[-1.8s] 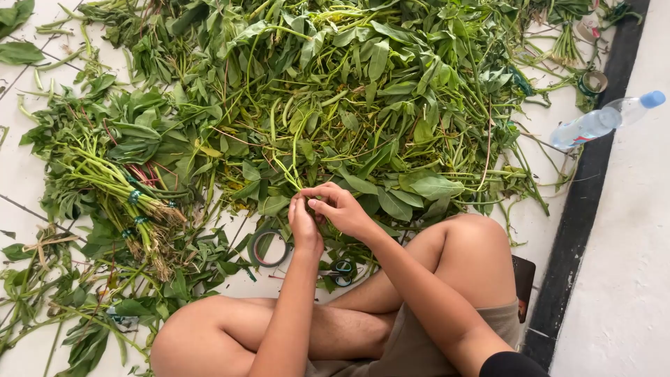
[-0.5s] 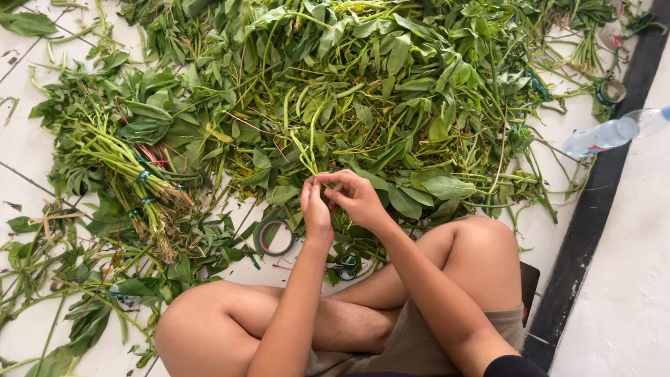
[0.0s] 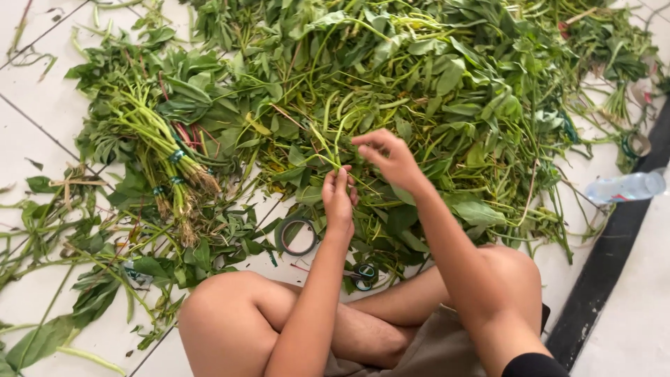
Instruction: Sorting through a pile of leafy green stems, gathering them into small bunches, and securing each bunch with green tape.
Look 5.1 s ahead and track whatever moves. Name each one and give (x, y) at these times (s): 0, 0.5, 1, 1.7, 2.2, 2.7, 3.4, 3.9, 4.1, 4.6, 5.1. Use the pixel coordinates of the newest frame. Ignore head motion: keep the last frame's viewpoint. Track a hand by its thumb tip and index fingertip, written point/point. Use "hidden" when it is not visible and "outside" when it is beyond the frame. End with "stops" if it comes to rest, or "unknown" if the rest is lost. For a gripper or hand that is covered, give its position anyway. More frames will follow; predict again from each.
bunch of green stems: (338, 164) (339, 167) (342, 168) (354, 171) (369, 173) (362, 167) (365, 170) (352, 167) (360, 174) (371, 175) (378, 167)
left hand: (341, 169)/(348, 169) (351, 170)/(356, 175) (351, 168)/(360, 175) (369, 177)/(372, 185) (384, 178)/(384, 186) (368, 172)/(378, 184) (370, 177)/(381, 185) (345, 166)/(371, 180) (368, 178)/(373, 190) (374, 180)/(381, 196) (384, 176)/(388, 188)
right hand: (360, 148)/(353, 139) (357, 69)/(364, 52) (347, 106)/(343, 107) (408, 174)/(394, 164) (388, 194)/(382, 209) (416, 156)/(407, 169) (443, 48)/(418, 51) (357, 183)/(362, 182) (365, 204)/(367, 205) (442, 171)/(437, 171) (443, 154)/(445, 160)

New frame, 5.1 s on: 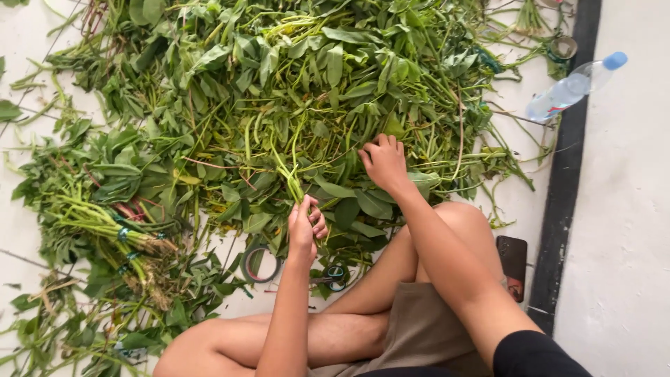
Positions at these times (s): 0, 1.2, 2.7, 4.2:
bunch of green stems: (295, 188) (243, 190) (262, 194) (252, 192)
left hand: (304, 194)/(313, 204) (250, 191)/(265, 189) (270, 199)/(284, 195) (261, 199)/(276, 195)
right hand: (360, 151)/(367, 154) (332, 122)/(329, 114) (289, 150)/(279, 142) (251, 29)/(249, 21)

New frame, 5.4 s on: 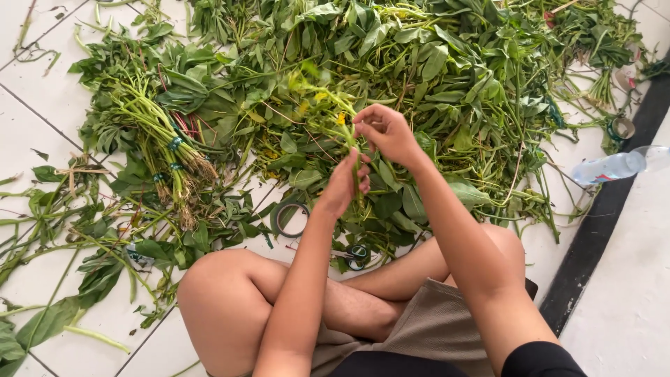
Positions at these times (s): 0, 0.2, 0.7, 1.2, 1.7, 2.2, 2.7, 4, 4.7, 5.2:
bunch of green stems: (351, 147) (353, 152) (338, 141) (335, 137) (342, 137) (337, 135) (338, 132) (352, 136) (349, 134) (327, 137)
leafy stem with yellow leaves: (333, 101) (331, 108) (321, 82) hidden hidden hidden hidden hidden hidden hidden
clump of leafy stems: hidden hidden hidden hidden hidden hidden hidden (401, 16) outside outside
left hand: (353, 147)/(368, 160) (374, 157)/(369, 164) (345, 145)/(355, 158) (341, 143)/(351, 156) (347, 142)/(355, 155) (339, 139)/(350, 152) (347, 141)/(353, 136) (361, 141)/(368, 150) (356, 139)/(364, 147) (332, 138)/(342, 153)
right hand: (358, 124)/(354, 120) (351, 128)/(349, 118) (339, 118)/(336, 96) (388, 69)/(390, 53) (394, 69)/(401, 56) (354, 111)/(356, 90) (400, 146)/(375, 131) (439, 48)/(423, 4) outside outside

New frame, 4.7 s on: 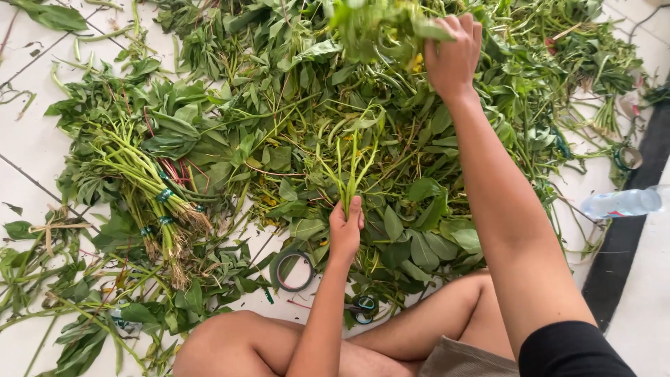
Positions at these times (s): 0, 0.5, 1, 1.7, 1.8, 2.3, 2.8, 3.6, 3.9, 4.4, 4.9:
bunch of green stems: (348, 192) (324, 200) (323, 209) (331, 271) (336, 225) (346, 218) (345, 218) (355, 219) stops
clump of leafy stems: (389, 29) (452, 56) (451, 145) (434, 168) (434, 168) hidden hidden hidden hidden hidden hidden
long leafy green stem: hidden hidden hidden hidden hidden (426, 177) (391, 176) (365, 182) hidden hidden hidden
left hand: (356, 198)/(364, 204) (330, 201)/(342, 215) (328, 207)/(337, 223) (348, 274)/(361, 273) (346, 236)/(359, 246) (351, 222)/(356, 228) (350, 220)/(357, 227) (357, 221)/(362, 225) (358, 222)/(356, 221) (365, 228)/(363, 228) (366, 229)/(363, 228)
right hand: (429, 31)/(424, 26) (510, 25)/(522, 2) (452, 153)/(447, 151) (418, 215)/(428, 213) (418, 218)/(430, 216) (429, 220)/(425, 218) (397, 233)/(391, 226) (369, 244)/(370, 227) (365, 259)/(362, 230) (405, 191)/(409, 174) (407, 194)/(412, 182)

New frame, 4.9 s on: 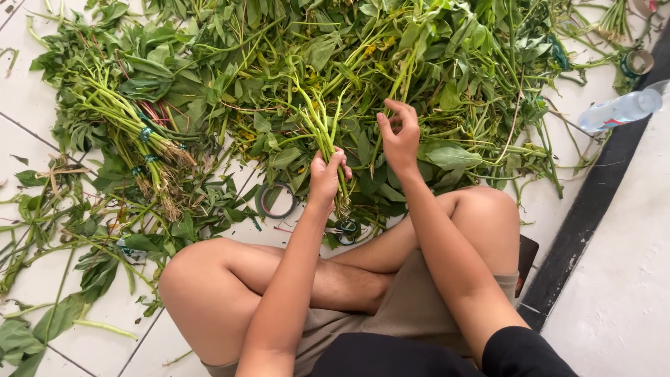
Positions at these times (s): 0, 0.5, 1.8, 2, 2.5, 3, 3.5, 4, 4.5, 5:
bunch of green stems: (327, 145) (323, 142) (321, 141) (320, 141) (321, 144) (317, 143) (318, 144) (296, 135) (288, 134) (258, 133)
long leafy green stem: hidden hidden (396, 88) (396, 88) (370, 86) (315, 97) hidden hidden hidden hidden
long leafy green stem: hidden hidden hidden hidden hidden hidden hidden hidden (344, 113) (423, 72)
left hand: (341, 152)/(339, 152) (333, 148)/(334, 149) (333, 144)/(331, 149) (332, 144)/(330, 150) (332, 145)/(330, 150) (313, 143)/(329, 149) (331, 149)/(328, 148) (307, 139)/(313, 137) (298, 139)/(306, 138) (267, 137)/(278, 135)
right hand: (381, 114)/(387, 101) (339, 152)/(345, 132) (389, 133)/(396, 127) (395, 131)/(403, 128) (367, 135)/(370, 129) (331, 172)/(329, 156) (364, 138)/(365, 131) (385, 133)/(382, 142) (365, 144)/(370, 146) (427, 117)/(414, 124)

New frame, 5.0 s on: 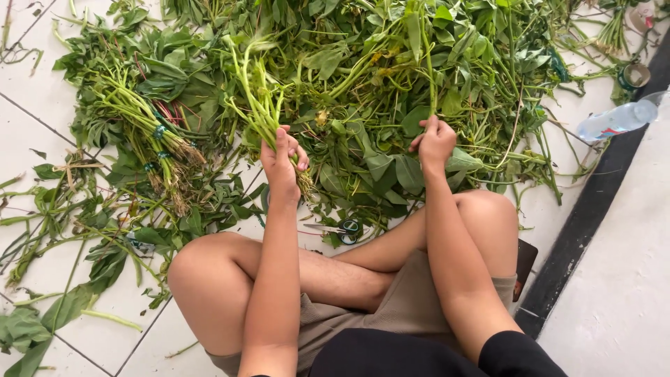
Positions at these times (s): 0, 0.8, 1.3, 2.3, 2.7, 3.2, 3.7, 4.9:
bunch of green stems: (269, 126) (320, 135) (319, 135) (322, 135) (329, 136) (335, 133) (328, 134) (299, 127)
long leafy green stem: (430, 73) (358, 80) (372, 77) (351, 95) (341, 96) hidden hidden hidden
left hand: (278, 130)/(288, 128) (331, 138)/(334, 140) (330, 138)/(334, 140) (332, 137)/(336, 139) (337, 142)/(342, 146) (336, 143)/(343, 140) (334, 137)/(340, 144) (308, 128)/(316, 133)
right hand: (432, 117)/(420, 124) (372, 134)/(363, 112) (379, 128)/(371, 104) (364, 134)/(353, 120) (345, 151)/(341, 132) (344, 149)/(343, 128) (346, 143)/(341, 129) (345, 90)/(349, 93)

